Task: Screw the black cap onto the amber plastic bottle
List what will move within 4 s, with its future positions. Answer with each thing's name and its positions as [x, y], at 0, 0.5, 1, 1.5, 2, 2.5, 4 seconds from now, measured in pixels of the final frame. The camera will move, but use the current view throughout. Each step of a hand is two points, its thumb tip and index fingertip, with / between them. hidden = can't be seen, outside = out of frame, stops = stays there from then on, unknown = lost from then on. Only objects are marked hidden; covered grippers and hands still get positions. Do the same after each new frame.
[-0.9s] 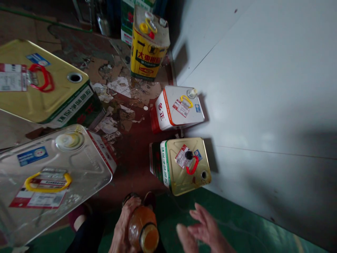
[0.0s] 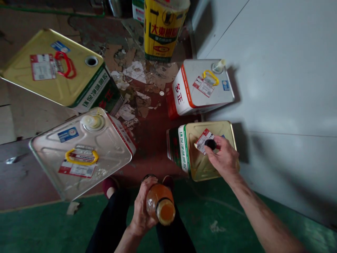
amber plastic bottle: [158, 200] [159, 198] [159, 196] [159, 196] [158, 194] [159, 198] [254, 192]
black bottle cap: [210, 145] [182, 205] [170, 205] [147, 211] [143, 203] [143, 210] hidden
left hand: [163, 210]/[155, 183] [164, 207]/[155, 182] [166, 209]/[159, 180] [166, 205]/[161, 179] [163, 202]/[159, 179] [162, 207]/[160, 182] [267, 200]/[255, 175]
right hand: [206, 146]/[213, 139] [188, 209]/[178, 185] [176, 214]/[176, 191] [168, 218]/[159, 200] [160, 212]/[155, 194] [154, 227]/[154, 201] unknown

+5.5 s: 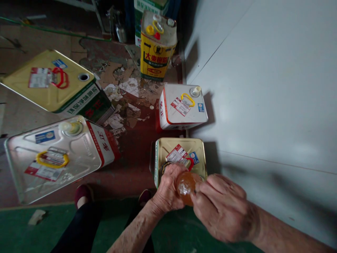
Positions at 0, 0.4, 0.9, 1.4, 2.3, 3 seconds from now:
black bottle cap: hidden hidden [206, 200] [197, 186] [201, 197] [208, 196]
left hand: [190, 193]/[189, 173] [189, 189]/[188, 173] [190, 193]/[188, 174] [190, 186]/[187, 171] [189, 191]/[187, 173] [190, 188]/[188, 173]
right hand: [196, 193]/[203, 206] [206, 174]/[203, 187] [211, 207]/[217, 185] [197, 184]/[200, 187] [190, 204]/[199, 180] [200, 184]/[209, 185]

